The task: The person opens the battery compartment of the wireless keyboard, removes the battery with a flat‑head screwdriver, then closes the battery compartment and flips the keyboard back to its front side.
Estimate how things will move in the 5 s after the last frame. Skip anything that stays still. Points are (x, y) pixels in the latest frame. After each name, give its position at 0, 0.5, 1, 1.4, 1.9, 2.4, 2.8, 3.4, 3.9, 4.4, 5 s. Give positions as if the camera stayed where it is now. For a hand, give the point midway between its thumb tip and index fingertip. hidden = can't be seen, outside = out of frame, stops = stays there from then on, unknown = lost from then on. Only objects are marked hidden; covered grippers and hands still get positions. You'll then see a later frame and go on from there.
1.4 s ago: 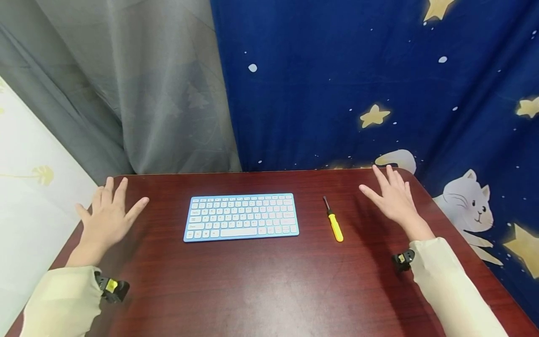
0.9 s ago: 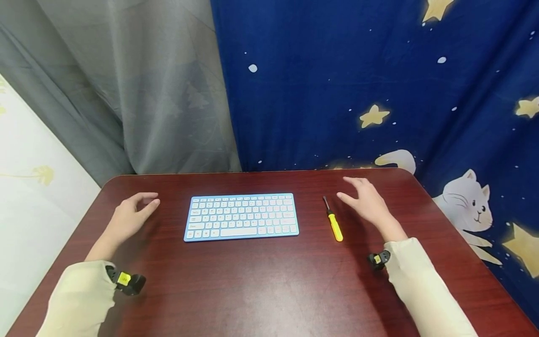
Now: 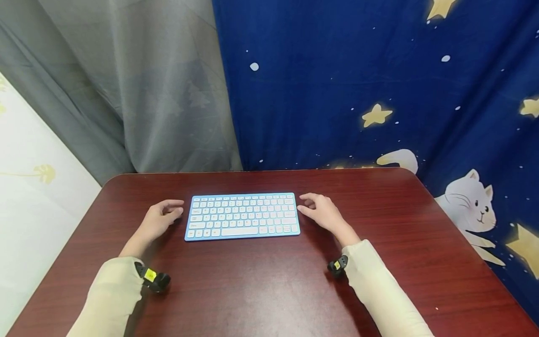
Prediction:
blue wireless keyboard: (243, 216) (243, 216) (242, 217) (242, 217) (242, 216) (240, 209) (238, 206) (237, 204) (236, 202) (237, 198) (239, 196)
left hand: (176, 206) (182, 209) (183, 209) (184, 209) (183, 207) (180, 198) (179, 191) (176, 188) (173, 184) stops
right hand: (295, 202) (289, 207) (290, 205) (289, 205) (289, 205) (288, 201) (287, 201) (286, 200) (285, 200) (281, 200) (277, 196)

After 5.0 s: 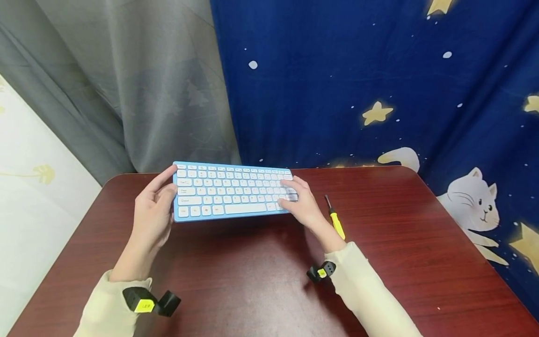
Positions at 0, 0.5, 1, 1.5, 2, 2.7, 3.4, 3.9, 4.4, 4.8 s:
blue wireless keyboard: (237, 191) (239, 192) (238, 193) (241, 192) (242, 187) (236, 177) (235, 169) (245, 166) (252, 167) (253, 168)
left hand: (171, 175) (168, 178) (166, 180) (173, 179) (182, 175) (194, 159) (207, 142) (221, 139) (236, 155) (239, 168)
right hand: (275, 192) (255, 202) (241, 211) (236, 208) (243, 200) (248, 193) (249, 188) (254, 186) (259, 184) (259, 181)

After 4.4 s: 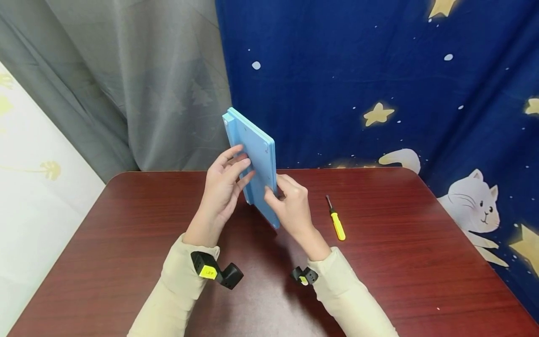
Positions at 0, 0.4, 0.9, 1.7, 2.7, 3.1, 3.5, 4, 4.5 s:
blue wireless keyboard: (254, 165) (256, 165) (261, 165) (268, 160) (279, 156) (282, 157) (279, 162) (267, 171) (260, 179)
left hand: (239, 153) (242, 166) (239, 176) (238, 197) (234, 198) (228, 195) (222, 197) (211, 201) (202, 203)
right hand: (261, 181) (261, 179) (262, 176) (269, 171) (281, 166) (285, 164) (282, 168) (284, 172) (299, 171)

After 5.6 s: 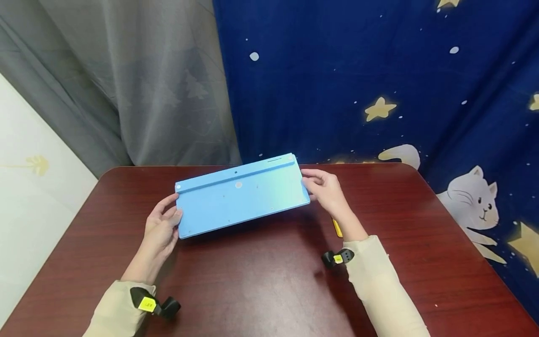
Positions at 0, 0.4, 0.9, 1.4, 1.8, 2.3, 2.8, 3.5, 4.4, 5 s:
blue wireless keyboard: (242, 196) (239, 202) (236, 204) (233, 208) (233, 213) stops
small blue battery cover: (275, 160) (276, 171) (272, 179) (269, 186) (269, 191) (268, 194) stops
left hand: (177, 202) (173, 202) (174, 200) (173, 201) (175, 207) (176, 211) (176, 210) (206, 193) (250, 195) (263, 197)
right hand: (298, 176) (291, 183) (285, 191) (282, 199) (281, 204) stops

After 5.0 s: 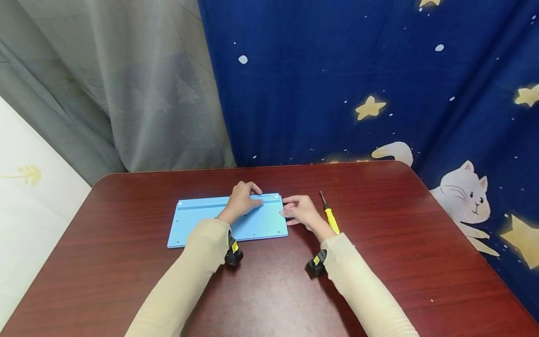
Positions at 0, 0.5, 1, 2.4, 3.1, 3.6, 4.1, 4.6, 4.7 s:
small blue battery cover: (264, 197) (264, 197) (263, 197) (263, 194) (258, 191) (249, 189) stops
left hand: (257, 198) (259, 199) (259, 199) (257, 195) (251, 190) (242, 188) stops

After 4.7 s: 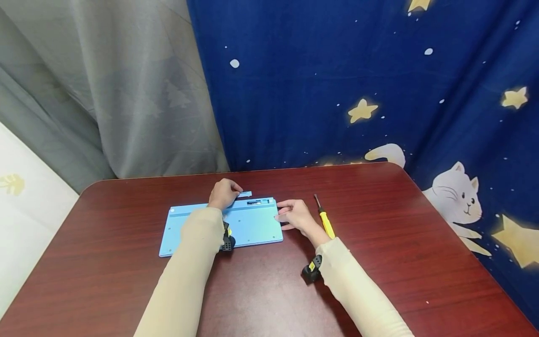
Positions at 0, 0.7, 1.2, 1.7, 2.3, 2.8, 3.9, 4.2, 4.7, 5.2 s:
left hand: (234, 192) (234, 190) (233, 198) (233, 202) stops
right hand: (271, 212) (271, 212) (271, 212) (270, 212) (273, 208) (287, 196) (321, 199) (323, 206) (319, 214) (317, 216)

